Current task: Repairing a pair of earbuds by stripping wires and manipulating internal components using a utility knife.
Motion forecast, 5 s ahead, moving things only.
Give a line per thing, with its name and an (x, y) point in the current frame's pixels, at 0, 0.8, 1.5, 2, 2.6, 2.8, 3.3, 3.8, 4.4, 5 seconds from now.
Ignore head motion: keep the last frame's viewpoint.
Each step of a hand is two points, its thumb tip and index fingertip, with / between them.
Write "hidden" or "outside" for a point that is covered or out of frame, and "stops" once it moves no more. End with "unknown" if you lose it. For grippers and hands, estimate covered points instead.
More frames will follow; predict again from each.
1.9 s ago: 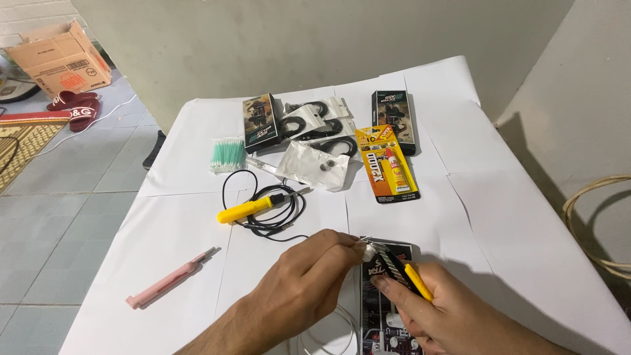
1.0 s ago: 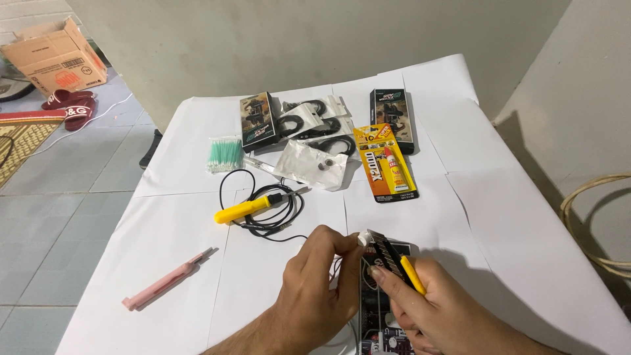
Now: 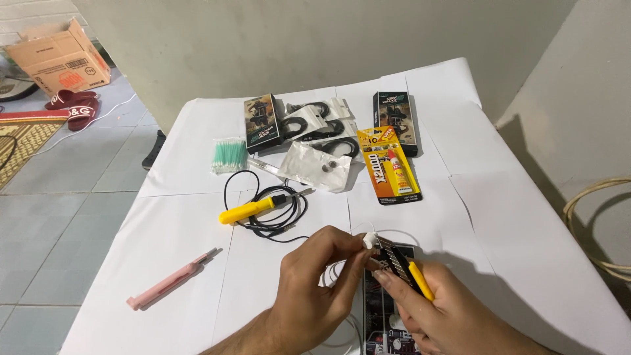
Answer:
left hand: (367, 258)/(360, 253) (348, 263)/(360, 249) (358, 261)/(358, 257) (366, 256)/(361, 253) (374, 257)/(375, 245) (375, 257)/(373, 245) (376, 261)/(379, 253) (370, 256)/(375, 247) (372, 262)/(376, 248) (370, 265)/(372, 246)
right hand: (386, 280)/(388, 295) (390, 284)/(394, 297) (393, 282)/(405, 301) (390, 274)/(401, 291) (389, 276)/(401, 296) (392, 276)/(387, 288) (393, 279)/(386, 278) (395, 279)/(389, 275) (395, 283)/(389, 280) (393, 285)/(388, 283)

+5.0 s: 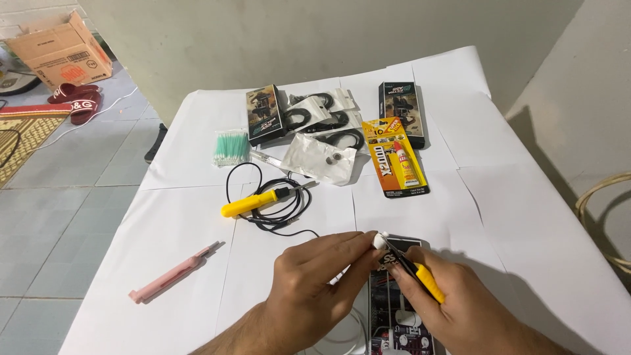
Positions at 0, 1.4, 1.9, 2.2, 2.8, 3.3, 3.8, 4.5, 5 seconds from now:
right hand: (398, 279)/(392, 277) (403, 283)/(402, 292) (400, 281)/(398, 289) (396, 277)/(394, 287) (400, 276)/(394, 273) (400, 284)/(395, 278) (400, 294)/(394, 288) (402, 301)/(404, 306) (402, 293)/(402, 293)

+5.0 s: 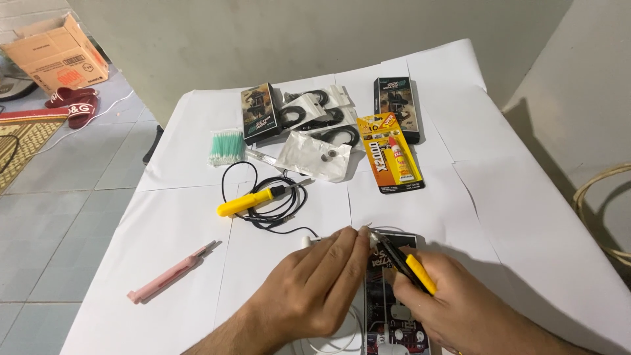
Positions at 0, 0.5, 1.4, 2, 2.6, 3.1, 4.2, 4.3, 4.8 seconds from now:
yellow and black utility knife: (415, 272) (448, 251) (435, 243) (409, 250) (349, 224) (326, 252) (328, 260) (328, 260) (345, 280)
white wired earbuds: (372, 240) (387, 247) (397, 234) (395, 236) (392, 238) (384, 235) (385, 250) (385, 249) (400, 234)
left hand: (361, 255)/(369, 236) (378, 263)/(383, 241) (390, 263)/(363, 252) (396, 254)/(397, 256) (308, 198)/(312, 193) (370, 245)/(365, 239) (370, 248)/(370, 254) (371, 248)/(369, 253) (364, 278)/(368, 265)
right hand: (398, 288)/(399, 289) (407, 262)/(407, 242) (399, 254)/(402, 236) (400, 262)/(399, 236) (394, 272)/(382, 228) (392, 255)/(402, 252) (394, 271)/(380, 247) (392, 268)/(377, 248) (407, 255)/(392, 221)

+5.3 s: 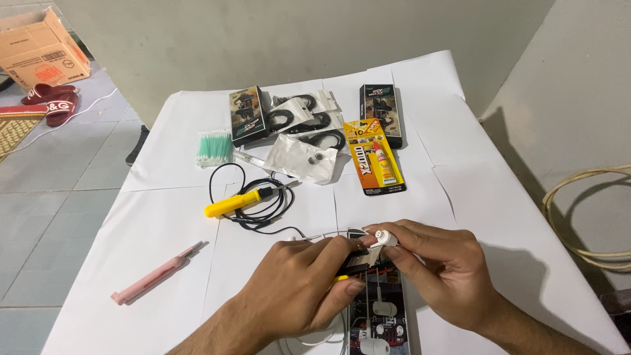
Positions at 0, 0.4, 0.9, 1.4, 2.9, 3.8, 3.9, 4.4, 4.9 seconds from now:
yellow and black utility knife: (337, 273) (340, 272) (345, 281) (347, 285) (346, 288) (346, 298) stops
white wired earbuds: (385, 239) (384, 241) (381, 253) (382, 256) (386, 262) (384, 276) (386, 275) stops
left hand: (359, 273)/(359, 253) (362, 273)/(360, 253) (367, 278)/(356, 264) (368, 280)/(357, 269) (370, 285)/(356, 275) (370, 298)/(361, 276) (368, 298)/(360, 276) (363, 294)/(356, 277) (369, 292)/(359, 276)
right hand: (391, 256)/(373, 231) (391, 259)/(371, 234) (388, 268)/(379, 238) (387, 276)/(384, 244) (394, 280)/(387, 247) (391, 293)/(384, 263) (397, 288)/(385, 261) (396, 287)/(379, 258) (394, 288)/(384, 256)

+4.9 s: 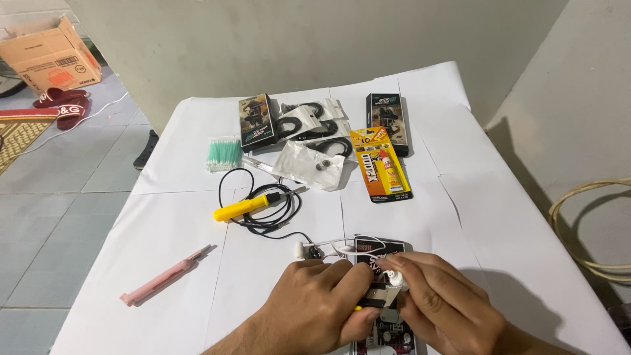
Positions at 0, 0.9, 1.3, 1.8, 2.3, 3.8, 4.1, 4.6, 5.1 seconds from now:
yellow and black utility knife: (355, 303) (356, 308) (348, 304) (320, 269) (320, 266) (342, 289) stops
white wired earbuds: (395, 278) (395, 285) (397, 283) (380, 267) (377, 265) (387, 279) (391, 288) (391, 291) (389, 282)
left hand: (376, 299)/(367, 283) (379, 305)/(370, 287) (367, 302)/(364, 289) (363, 276)/(369, 262) (366, 272)/(371, 262) (369, 298)/(352, 279) (372, 308)/(353, 281) (375, 309)/(347, 287) (377, 302)/(345, 279)
right hand: (401, 296)/(392, 263) (400, 302)/(393, 272) (399, 294)/(384, 269) (382, 275)/(368, 280) (385, 284)/(373, 280) (391, 294)/(369, 292) (396, 300)/(371, 300) (398, 304)/(377, 306) (403, 298)/(380, 281)

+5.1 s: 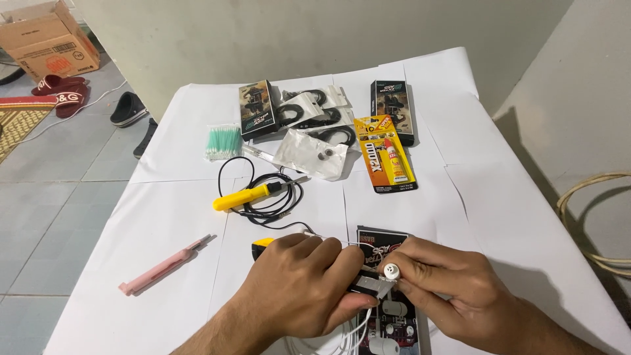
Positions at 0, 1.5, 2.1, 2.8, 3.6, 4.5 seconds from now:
yellow and black utility knife: (345, 282) (351, 290) (352, 294) (348, 284) (351, 271) (351, 283)
white wired earbuds: (390, 272) (392, 283) (398, 290) (390, 273) (389, 256) (392, 272)
left hand: (379, 293)/(346, 270) (379, 305)/(352, 282) (379, 311)/(355, 285) (377, 295)/(349, 273) (382, 279)/(354, 256) (375, 294)/(350, 277)
right hand: (404, 288)/(382, 271) (403, 300)/(373, 287) (402, 306)/(392, 318) (403, 292)/(382, 272) (403, 273)/(390, 250) (407, 294)/(381, 268)

